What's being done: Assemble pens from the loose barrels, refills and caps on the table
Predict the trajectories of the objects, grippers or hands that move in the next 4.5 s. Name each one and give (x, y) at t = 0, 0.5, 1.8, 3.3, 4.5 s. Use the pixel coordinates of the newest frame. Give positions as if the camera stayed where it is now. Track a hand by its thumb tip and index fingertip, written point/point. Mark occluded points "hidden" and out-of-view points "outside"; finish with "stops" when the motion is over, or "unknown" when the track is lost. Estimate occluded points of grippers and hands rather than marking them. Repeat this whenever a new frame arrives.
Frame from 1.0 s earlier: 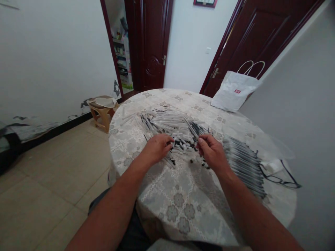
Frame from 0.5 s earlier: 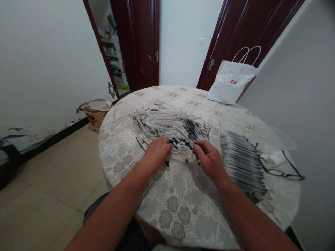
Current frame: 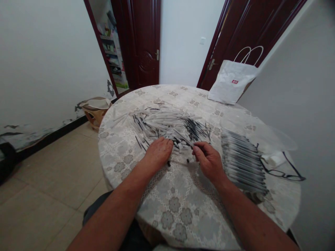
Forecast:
translucent gel pen: (190, 146) (185, 144) (177, 147) (244, 149) hidden
left hand: (169, 149)/(171, 149) (161, 138)/(164, 136) (164, 138)/(164, 137) (149, 148)/(148, 147) (160, 154)/(161, 149)
right hand: (195, 148)/(193, 146) (193, 149)/(192, 148) (188, 153)/(189, 156) (251, 155)/(247, 154) (172, 161)/(174, 161)

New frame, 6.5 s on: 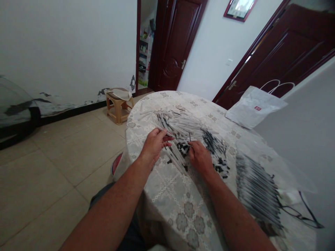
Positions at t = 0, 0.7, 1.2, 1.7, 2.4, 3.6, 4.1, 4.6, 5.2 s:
translucent pen barrel: (166, 135) (169, 136) (172, 138) (183, 146) (173, 137) (188, 146) stops
thin black pen refill: (189, 138) (182, 144) (182, 143) hidden hidden hidden hidden hidden hidden
small pen tip with grip: hidden hidden hidden hidden (186, 168) (197, 152) (197, 153) hidden hidden
left hand: (169, 129)/(167, 133) (171, 132)/(168, 135) (177, 135)/(174, 137) (196, 151)/(193, 152) (179, 134)/(176, 138) (192, 147)/(188, 145) (193, 148)/(189, 146) (195, 150)/(190, 149) (195, 150)/(191, 150)
right hand: (192, 148)/(187, 143) (192, 152)/(188, 151) (193, 152)/(189, 150) (202, 147)/(192, 141) (188, 169)/(187, 169) (198, 156)/(198, 153) (199, 156)/(198, 153) (203, 155)/(198, 163) (204, 157)/(199, 163)

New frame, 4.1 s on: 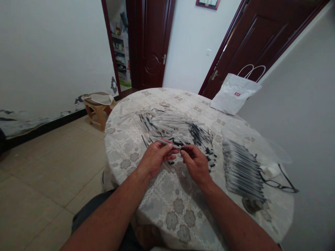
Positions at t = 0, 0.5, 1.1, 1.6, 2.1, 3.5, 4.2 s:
translucent pen barrel: (170, 145) (171, 146) (172, 146) (172, 147) (172, 147) (182, 140) (186, 142)
left hand: (174, 145)/(171, 144) (176, 147)/(173, 147) (176, 147)/(173, 147) (176, 147)/(173, 147) (177, 147)/(173, 147) (161, 138)/(161, 138) (168, 149)/(170, 148)
right hand: (183, 151)/(182, 149) (186, 150)/(183, 159) (187, 152)/(183, 158) (186, 152)/(184, 155) (184, 153)/(184, 153) (191, 148)/(190, 146) (192, 147)/(190, 146)

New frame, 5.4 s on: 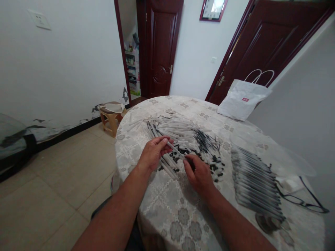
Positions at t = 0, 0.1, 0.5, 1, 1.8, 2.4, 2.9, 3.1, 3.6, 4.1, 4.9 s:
translucent pen barrel: (177, 152) (178, 152) (179, 151) (189, 157) (253, 174) hidden hidden hidden hidden hidden hidden
translucent pen barrel: hidden hidden hidden hidden hidden hidden hidden hidden (169, 162) (164, 148) (148, 140)
left hand: (168, 139)/(170, 139) (169, 139)/(170, 139) (170, 140)/(171, 139) (184, 153)/(182, 150) (170, 139)/(168, 139) (157, 135)/(157, 136) (147, 132)/(150, 135) (146, 132)/(150, 136) (149, 134)/(152, 137) (160, 140)/(161, 143) (149, 134)/(149, 139)
right hand: (186, 161)/(184, 157) (185, 162)/(182, 156) (186, 158)/(183, 158) (193, 164)/(193, 165) (258, 179)/(253, 176) (197, 173)/(195, 171) (176, 177)/(179, 177) (175, 176)/(177, 178) (179, 169)/(180, 171) (174, 160)/(175, 160) (178, 167)/(180, 167)

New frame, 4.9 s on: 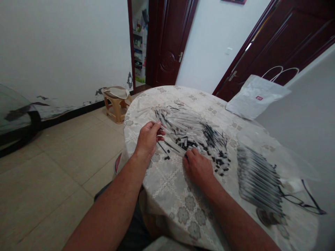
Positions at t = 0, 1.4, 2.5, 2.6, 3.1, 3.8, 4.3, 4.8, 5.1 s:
translucent pen barrel: (160, 128) (151, 135) (156, 128) (156, 128) (160, 130) (163, 131) (158, 129) (159, 128) (164, 132)
thin black pen refill: (163, 148) (163, 148) (163, 148) (163, 148) (163, 148) (163, 148) (168, 147) (173, 146) (181, 138)
left hand: (162, 122)/(161, 126) (153, 124)/(152, 129) (157, 123)/(156, 127) (157, 123)/(156, 127) (162, 125)/(161, 129) (163, 125)/(164, 130) (161, 124)/(162, 129) (167, 126)/(163, 129) (175, 131)/(170, 132)
right hand: (186, 158)/(187, 158) (190, 152)/(189, 152) (191, 152)/(190, 152) (191, 152)/(190, 152) (192, 152)/(191, 152) (176, 154)/(171, 151) (172, 154)/(169, 151) (175, 152)/(172, 150) (189, 147)/(188, 145)

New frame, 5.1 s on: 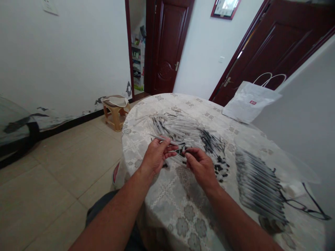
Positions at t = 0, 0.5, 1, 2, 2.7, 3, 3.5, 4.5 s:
translucent pen barrel: (162, 140) (177, 146) (176, 147) stops
thin black pen refill: (176, 146) (192, 150) hidden hidden hidden hidden hidden hidden
left hand: (172, 139)/(167, 140) (183, 146)/(177, 145) (183, 147)/(177, 146) (183, 148)/(177, 147) (185, 150)/(179, 149) (185, 151)/(180, 150) stops
right hand: (187, 154)/(186, 152) (190, 154)/(190, 152) (190, 155)/(190, 152) (190, 156)/(189, 153) (190, 157)/(189, 155) (193, 156)/(190, 166) (194, 156)/(189, 160) (190, 159)/(189, 160)

